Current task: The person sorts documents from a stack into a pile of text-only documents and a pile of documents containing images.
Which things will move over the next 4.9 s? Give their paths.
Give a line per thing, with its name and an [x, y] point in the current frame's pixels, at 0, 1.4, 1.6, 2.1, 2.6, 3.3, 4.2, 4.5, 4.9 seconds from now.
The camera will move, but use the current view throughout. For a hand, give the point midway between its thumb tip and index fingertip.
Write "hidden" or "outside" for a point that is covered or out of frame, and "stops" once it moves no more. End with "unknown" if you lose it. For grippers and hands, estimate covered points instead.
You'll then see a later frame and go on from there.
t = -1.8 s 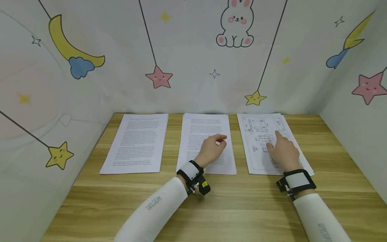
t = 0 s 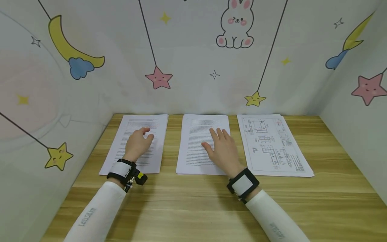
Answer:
right hand: [203, 136] [174, 151] [169, 154] [158, 168] [154, 174] [154, 175] unknown

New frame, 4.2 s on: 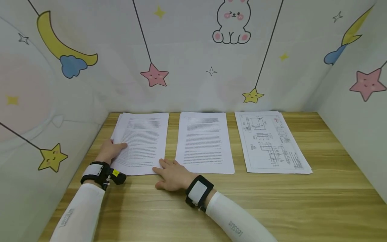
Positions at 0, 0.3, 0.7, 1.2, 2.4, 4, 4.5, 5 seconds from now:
printed text sheet: [140, 142] [140, 141] [140, 142] [140, 142] [142, 134] [149, 133] [139, 131] [148, 127]
left hand: [120, 143] [120, 142] [120, 142] [118, 138] [117, 134] [128, 136] [120, 136] [129, 133]

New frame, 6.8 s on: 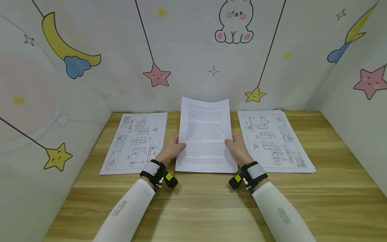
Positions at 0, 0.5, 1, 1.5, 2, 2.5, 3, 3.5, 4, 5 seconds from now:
left hand: [183, 139] [184, 142] [183, 144] [183, 146] [181, 146] [167, 138] [146, 138] [129, 144] [120, 147] [122, 147]
right hand: [222, 134] [222, 136] [224, 135] [221, 140] [220, 140] [218, 138] [208, 138] [200, 141] [183, 145] [152, 173]

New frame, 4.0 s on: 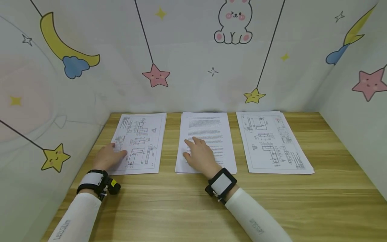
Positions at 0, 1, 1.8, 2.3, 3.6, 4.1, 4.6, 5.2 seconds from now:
technical drawing sheet: [135, 142] [135, 142] [136, 142] [137, 142] hidden [145, 131] [153, 131] [152, 129]
left hand: [118, 148] [120, 147] [115, 140] [113, 141] unknown
right hand: [181, 146] [151, 174] [152, 175] [152, 175] [160, 151] [164, 140] [170, 143] [170, 142]

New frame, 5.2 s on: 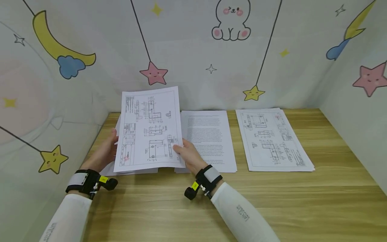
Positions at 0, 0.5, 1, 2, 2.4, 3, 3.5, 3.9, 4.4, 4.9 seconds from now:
technical drawing sheet: [150, 129] [146, 133] [143, 127] [185, 128] [196, 130] [206, 131] [221, 130] [234, 132] [253, 132] [264, 135]
left hand: [119, 133] [126, 137] [124, 133] [164, 133] [176, 135] [185, 136] [200, 135] [214, 140] [229, 144] [240, 150]
right hand: [168, 142] [167, 141] [180, 131] [207, 126] [211, 130] [222, 134] [235, 133] [249, 133] [269, 133] [280, 135]

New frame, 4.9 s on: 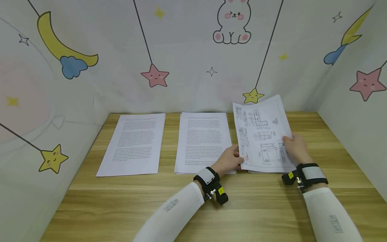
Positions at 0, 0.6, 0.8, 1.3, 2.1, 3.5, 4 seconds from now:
left hand: [240, 151] [244, 159] [243, 158] [240, 155] [207, 133] [145, 131] [132, 137]
right hand: [279, 137] [285, 138] [286, 138] [285, 143] [259, 130] [203, 134] [186, 141]

